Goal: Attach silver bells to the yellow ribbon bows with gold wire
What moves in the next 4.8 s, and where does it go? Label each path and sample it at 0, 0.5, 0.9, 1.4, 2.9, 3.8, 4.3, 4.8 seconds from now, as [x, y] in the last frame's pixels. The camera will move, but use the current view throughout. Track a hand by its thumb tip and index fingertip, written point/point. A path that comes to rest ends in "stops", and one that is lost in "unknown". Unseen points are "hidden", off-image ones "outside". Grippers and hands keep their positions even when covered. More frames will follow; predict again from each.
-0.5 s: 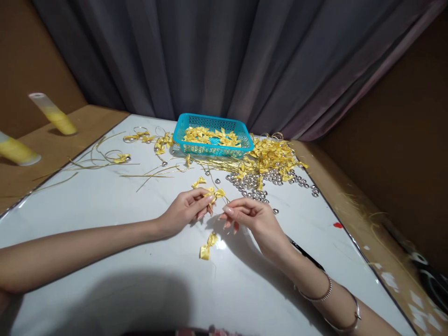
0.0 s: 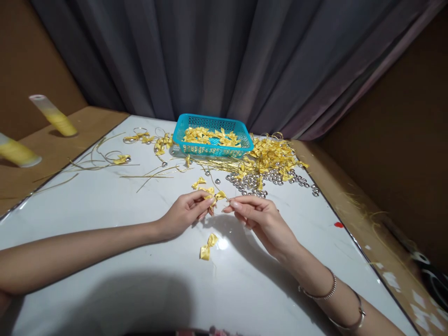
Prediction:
right hand: [231, 205]/[228, 203] [224, 213]/[224, 212] [234, 206]/[232, 205] [238, 201]/[235, 197] [233, 203]/[231, 206] [229, 206]/[226, 212] [229, 207]/[226, 214] [231, 206]/[229, 218]

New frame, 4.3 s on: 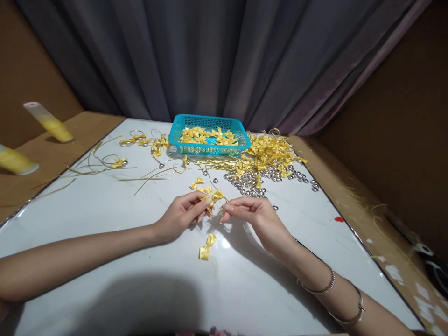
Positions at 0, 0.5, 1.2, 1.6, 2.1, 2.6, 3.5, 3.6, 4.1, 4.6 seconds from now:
yellow ribbon bow with silver bell: [214, 198] [217, 200] [217, 206] [217, 209] [217, 210] [217, 211] [217, 210] [217, 210] stops
thin gold wire: [224, 204] [225, 206] [224, 212] [224, 215] [224, 215] [224, 215] [223, 213] stops
left hand: [212, 201]/[210, 210] [214, 201]/[210, 209] [213, 206]/[210, 217] [214, 208]/[209, 218] [214, 210]/[210, 220] [214, 210]/[211, 220] [214, 209]/[209, 219] [214, 209]/[209, 219] [214, 209]/[209, 220] [215, 207]/[211, 216]
right hand: [225, 206]/[223, 213] [228, 205]/[226, 217] [227, 209]/[228, 228] [227, 211]/[230, 229] [228, 211]/[228, 226] [227, 212]/[229, 227] [225, 210]/[227, 226] [224, 210]/[226, 225] [224, 211]/[227, 225] [229, 210]/[231, 224]

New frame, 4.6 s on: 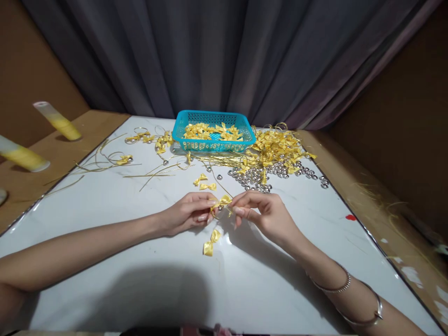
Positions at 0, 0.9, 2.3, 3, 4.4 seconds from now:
right hand: [233, 207]/[235, 221] [228, 207]/[223, 213] [232, 205]/[230, 218] [235, 218]/[217, 220] [231, 210]/[229, 215]

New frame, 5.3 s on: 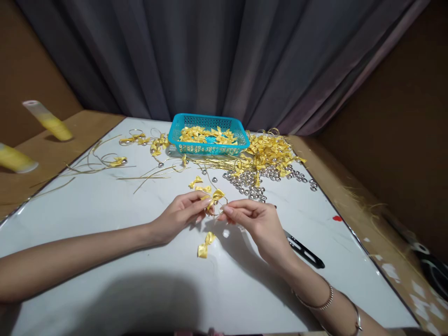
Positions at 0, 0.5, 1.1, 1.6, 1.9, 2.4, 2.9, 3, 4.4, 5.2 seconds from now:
yellow ribbon bow with silver bell: [214, 198] [215, 201] [215, 201] [217, 205] [217, 209] [215, 208] [215, 209] [215, 209] [216, 219] [215, 219]
thin gold wire: [224, 205] [224, 208] [224, 209] [223, 213] [222, 217] [220, 217] [220, 217] [220, 217] [223, 222] [222, 226]
left hand: [212, 200]/[211, 209] [212, 204]/[211, 213] [212, 204]/[212, 213] [213, 207]/[211, 217] [213, 210]/[211, 219] [212, 208]/[208, 218] [211, 207]/[206, 217] [210, 207]/[206, 217] [214, 218]/[210, 229] [214, 216]/[209, 227]
right hand: [223, 208]/[222, 211] [225, 208]/[223, 212] [226, 208]/[225, 213] [227, 209]/[223, 216] [228, 210]/[220, 216] [228, 211]/[220, 216] [228, 211]/[221, 216] [228, 211]/[221, 216] [245, 224]/[230, 234] [239, 224]/[230, 232]

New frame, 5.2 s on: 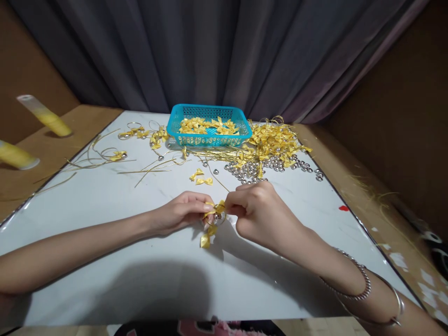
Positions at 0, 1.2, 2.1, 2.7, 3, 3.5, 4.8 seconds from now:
yellow ribbon bow with silver bell: [216, 211] [212, 198] [212, 197] [209, 185] [209, 187] [212, 195] [208, 208]
thin gold wire: [223, 217] [217, 205] [218, 203] [218, 194] [219, 198] [217, 206] [215, 215]
left hand: [215, 208]/[211, 219] [210, 196]/[206, 205] [211, 196]/[206, 205] [208, 188]/[205, 200] [209, 190]/[205, 202] [210, 196]/[207, 205] [210, 211]/[207, 219]
right hand: [241, 216]/[232, 224] [218, 198]/[220, 206] [220, 197]/[218, 204] [227, 191]/[226, 198] [223, 196]/[224, 213] [219, 200]/[222, 217] [215, 207]/[220, 214]

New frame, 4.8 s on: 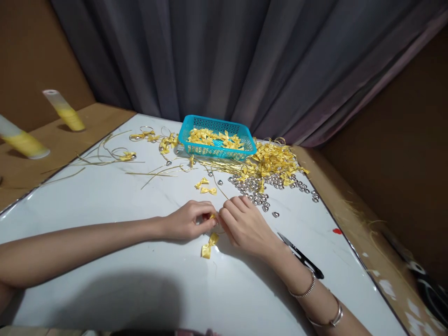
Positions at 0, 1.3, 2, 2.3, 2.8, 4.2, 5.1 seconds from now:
yellow ribbon bow with silver bell: [213, 217] [218, 223] [222, 220] [223, 223] [225, 222] [224, 213] [224, 213]
thin gold wire: [219, 225] [226, 229] [226, 231] [226, 235] [228, 234] [226, 227] [225, 225]
left hand: [215, 220]/[211, 228] [215, 226]/[211, 232] [221, 222]/[215, 230] [222, 225]/[217, 232] [221, 222]/[218, 232] [223, 213]/[219, 223] [222, 213]/[221, 223]
right hand: [221, 217]/[224, 225] [244, 207]/[240, 219] [228, 223]/[227, 214] [224, 228]/[228, 228] [227, 224]/[232, 229] [233, 226]/[230, 224] [230, 223]/[225, 226]

